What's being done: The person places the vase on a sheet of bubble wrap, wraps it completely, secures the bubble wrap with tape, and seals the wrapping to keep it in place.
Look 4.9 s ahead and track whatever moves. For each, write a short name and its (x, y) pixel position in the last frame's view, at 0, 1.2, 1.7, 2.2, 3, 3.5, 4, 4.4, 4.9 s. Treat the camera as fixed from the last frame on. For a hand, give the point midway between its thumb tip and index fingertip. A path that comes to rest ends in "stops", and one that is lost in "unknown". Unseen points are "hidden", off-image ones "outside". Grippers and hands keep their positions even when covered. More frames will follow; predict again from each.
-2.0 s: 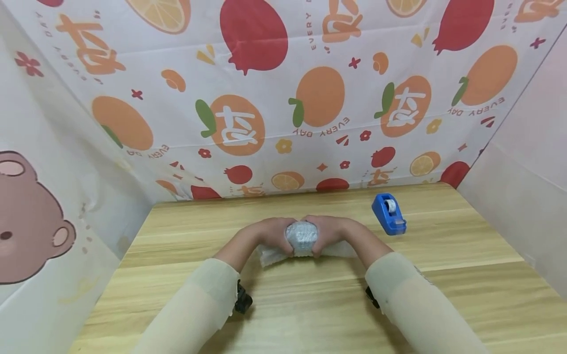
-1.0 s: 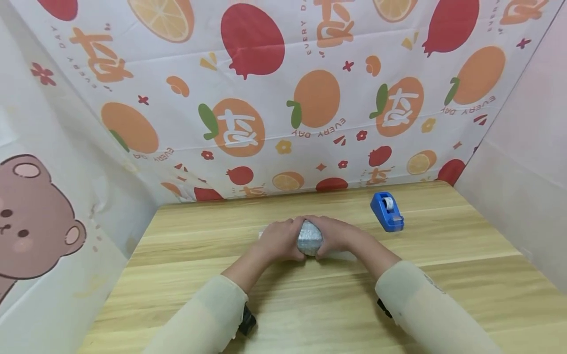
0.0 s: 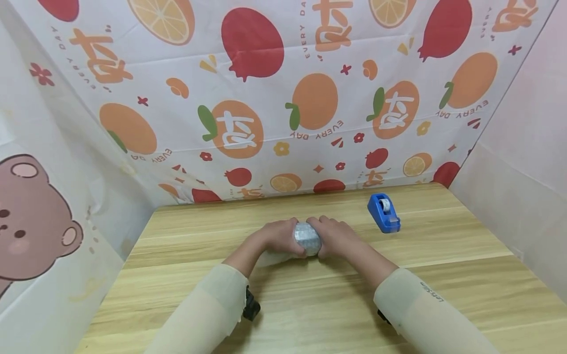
left hand: (287, 243) (290, 237) (272, 242) (271, 234) (271, 237) (272, 242) (271, 249) stops

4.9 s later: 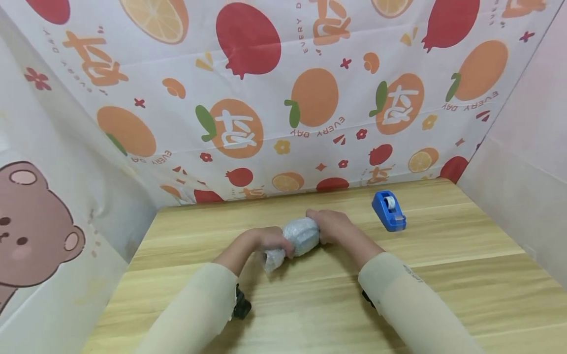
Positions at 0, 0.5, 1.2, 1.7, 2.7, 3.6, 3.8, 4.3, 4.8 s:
piece of clear tape: hidden hidden hidden hidden hidden (402, 218) (393, 218) (306, 219) (301, 223)
left hand: (274, 254) (289, 240) (298, 237) (301, 227) (300, 227) (299, 228) stops
right hand: (302, 233) (300, 235) (298, 228) (335, 204) (384, 223) (389, 218) (375, 219) (296, 222) (291, 227)

